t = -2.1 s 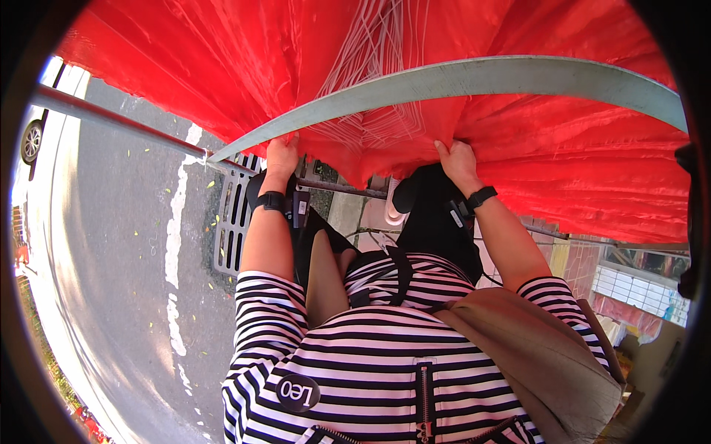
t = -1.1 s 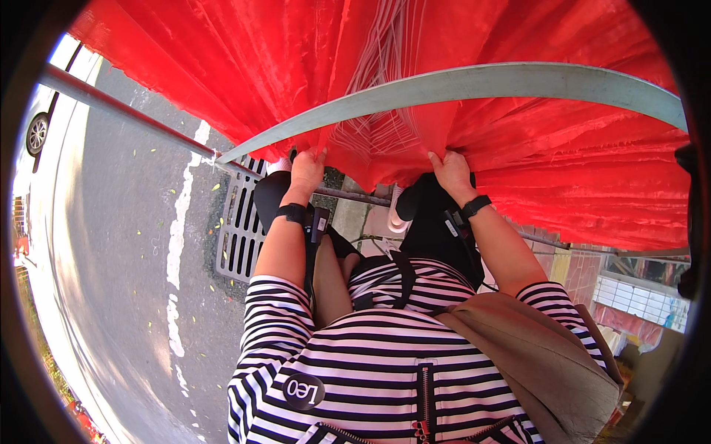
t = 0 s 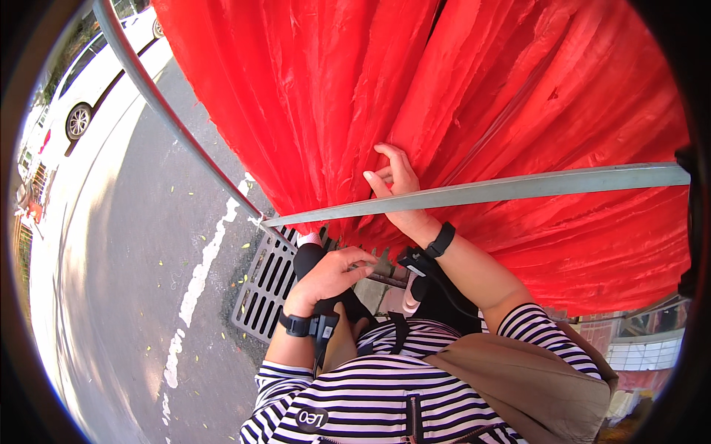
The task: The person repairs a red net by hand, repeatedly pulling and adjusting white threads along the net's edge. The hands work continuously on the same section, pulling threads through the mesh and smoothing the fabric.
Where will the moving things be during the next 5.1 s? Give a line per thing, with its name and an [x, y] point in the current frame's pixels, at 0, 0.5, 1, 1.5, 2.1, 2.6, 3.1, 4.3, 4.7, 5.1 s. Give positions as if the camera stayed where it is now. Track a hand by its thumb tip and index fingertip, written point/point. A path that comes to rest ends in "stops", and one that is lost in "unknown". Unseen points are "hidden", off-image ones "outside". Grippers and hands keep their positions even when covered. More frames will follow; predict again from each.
red net with white threads: [405, 117] [407, 93] [402, 73] [399, 71] [396, 70] [404, 65] [398, 69] [390, 64] [401, 65] [406, 70]
left hand: [370, 270]/[375, 261] [356, 197]/[365, 188] [376, 112]/[365, 91] [381, 82]/[355, 99] [345, 67]/[331, 85] [329, 57]/[320, 70] [376, 72]/[363, 71] [372, 41]/[343, 60] [348, 43]/[321, 61] [348, 40]/[314, 60]
right hand: [368, 176]/[378, 149] [372, 126]/[404, 89] [388, 108]/[399, 93] [401, 113]/[404, 116] [442, 118]/[442, 124] [464, 132]/[462, 134] [422, 125]/[426, 127] [413, 68]/[408, 67] [447, 82]/[443, 73] [461, 95]/[458, 88]

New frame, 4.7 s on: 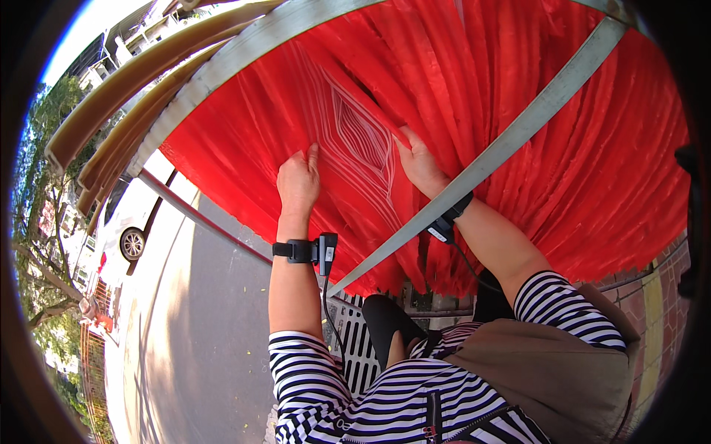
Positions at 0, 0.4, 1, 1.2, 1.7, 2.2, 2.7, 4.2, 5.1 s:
red net with white threads: [358, 142] [363, 143] [367, 148] [367, 140] [370, 156] [365, 158] [367, 163] [396, 186] [399, 180]
left hand: [316, 145]/[307, 163] [314, 144]/[302, 165] [304, 148]/[296, 166] [322, 148]/[309, 170] [376, 182]/[353, 203] [358, 195]/[352, 191] [339, 189]/[328, 198] [406, 274]/[399, 263] [416, 235]/[409, 233]
right hand: [395, 135]/[390, 130] [413, 138]/[410, 132] [423, 139]/[420, 132] [409, 140]/[412, 141] [397, 170]/[406, 172] [405, 195]/[414, 198] [424, 193]/[431, 191] [425, 202]/[435, 204] [414, 224]/[421, 223]

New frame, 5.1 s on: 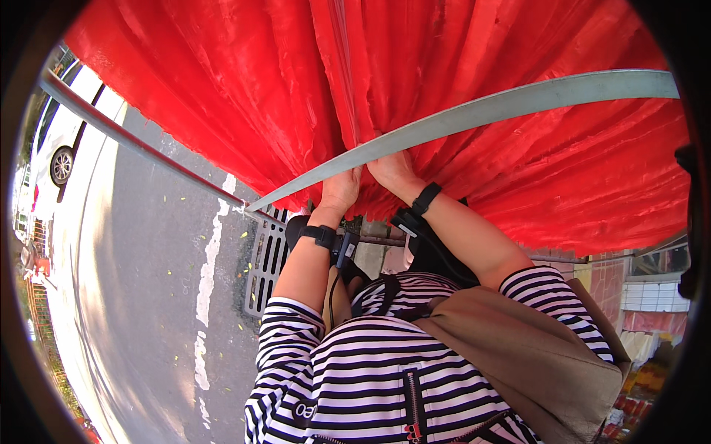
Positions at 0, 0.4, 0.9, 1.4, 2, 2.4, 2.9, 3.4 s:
red net with white threads: [355, 89] [351, 102] [351, 105] [359, 105] [368, 103] [361, 105] [355, 105] [362, 106]
left hand: [364, 158]/[354, 153] [340, 157]/[332, 152] [319, 158]/[312, 156] [328, 154]/[320, 158] [361, 173]/[357, 176] [361, 187]/[351, 193] [368, 191]/[364, 187] [365, 193]/[363, 194]
right hand: [364, 145]/[370, 144] [381, 143]/[385, 146] [413, 142]/[418, 146] [420, 154]/[425, 158] [408, 163]/[413, 164] [399, 161]/[402, 157] [378, 182]/[385, 176] [386, 184]/[390, 187]

